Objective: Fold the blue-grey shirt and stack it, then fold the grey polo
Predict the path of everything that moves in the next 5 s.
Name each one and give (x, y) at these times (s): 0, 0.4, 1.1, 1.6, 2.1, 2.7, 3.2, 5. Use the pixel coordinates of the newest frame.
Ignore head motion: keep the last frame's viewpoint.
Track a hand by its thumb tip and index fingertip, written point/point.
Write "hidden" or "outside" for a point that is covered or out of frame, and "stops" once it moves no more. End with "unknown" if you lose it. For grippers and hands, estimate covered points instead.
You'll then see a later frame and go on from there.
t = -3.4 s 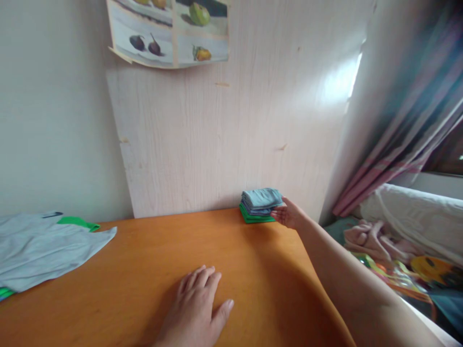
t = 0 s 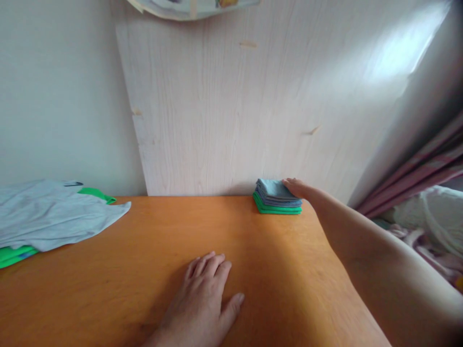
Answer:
grey polo shirt: (51, 216) (51, 216) (51, 216) (51, 216) (51, 216) (51, 216) (51, 216) (68, 214)
left hand: (238, 295)/(232, 267) (238, 294)/(232, 266) (239, 294)/(231, 265) (238, 292)/(231, 264) (238, 292)/(231, 273) (236, 290)/(231, 271) (228, 275)/(226, 255) (13, 237)/(10, 240)
right hand: (281, 185)/(280, 185) (280, 188)/(278, 190) (313, 202)/(306, 207) (294, 229)/(287, 234) (264, 240)/(258, 253) (256, 240)/(251, 254) (256, 243)/(252, 256) unknown

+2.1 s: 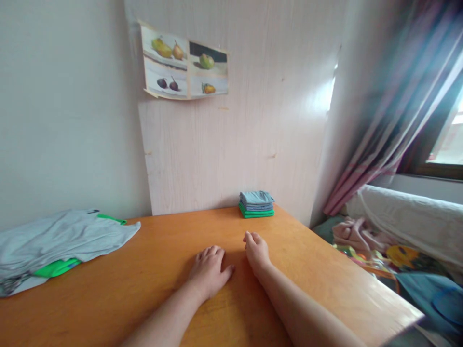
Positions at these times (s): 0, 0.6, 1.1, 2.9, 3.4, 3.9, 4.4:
grey polo shirt: (61, 240) (61, 240) (61, 240) (88, 238) (84, 239) (154, 260) (164, 260)
left hand: (231, 267)/(226, 259) (231, 265)/(226, 257) (225, 258)/(222, 248) (68, 251)/(62, 256) (109, 237)/(101, 221) (101, 242)/(96, 237) (150, 250)/(151, 246)

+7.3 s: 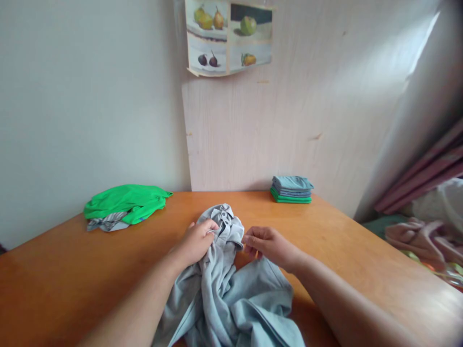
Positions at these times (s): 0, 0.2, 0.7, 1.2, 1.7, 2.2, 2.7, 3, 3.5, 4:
grey polo shirt: hidden (225, 284) (229, 287) (231, 292) (231, 294) (231, 295) stops
right hand: (242, 240)/(243, 249) (245, 239)/(246, 229) (272, 216)/(272, 219) (260, 221)/(258, 221) (244, 243)/(237, 237) (237, 252)/(231, 254) (235, 244)/(236, 245) (234, 246)/(236, 246) (235, 247)/(238, 247) (237, 248)/(238, 250)

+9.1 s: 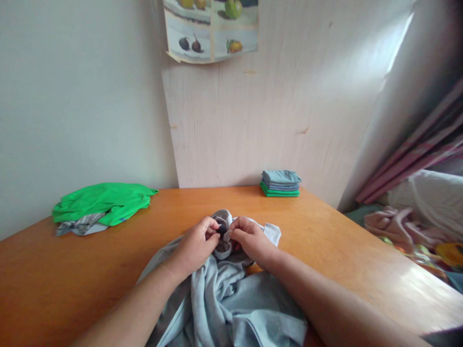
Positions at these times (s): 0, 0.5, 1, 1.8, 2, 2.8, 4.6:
grey polo shirt: (221, 288) (222, 287) (219, 286) (221, 276) (222, 284) (219, 279) (229, 271)
left hand: (217, 234)/(218, 230) (199, 227)/(197, 229) (179, 217)/(179, 220) (156, 209)/(154, 208) (161, 211)/(158, 208) (170, 213)/(170, 219) (178, 223)/(175, 218)
right hand: (230, 235)/(230, 234) (263, 207)/(263, 209) (256, 229)/(254, 225) (292, 196)/(294, 200) unknown

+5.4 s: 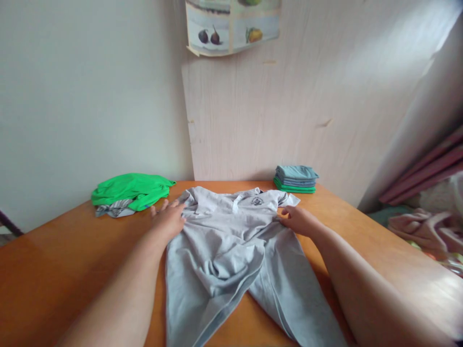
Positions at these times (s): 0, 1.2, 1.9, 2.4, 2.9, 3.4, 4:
grey polo shirt: (235, 253) (235, 248) (237, 255) (238, 262) stops
left hand: (185, 218)/(188, 210) (216, 250)/(213, 248) (213, 236)/(211, 237) (221, 231)/(218, 230) (207, 226)/(201, 228) (186, 210)/(184, 214) (178, 211)/(179, 206)
right hand: (281, 221)/(281, 216) (266, 231)/(267, 233) (265, 234)/(260, 228) (264, 224)/(262, 228) (275, 216)/(278, 224) (285, 211)/(288, 217) (287, 201)/(288, 201)

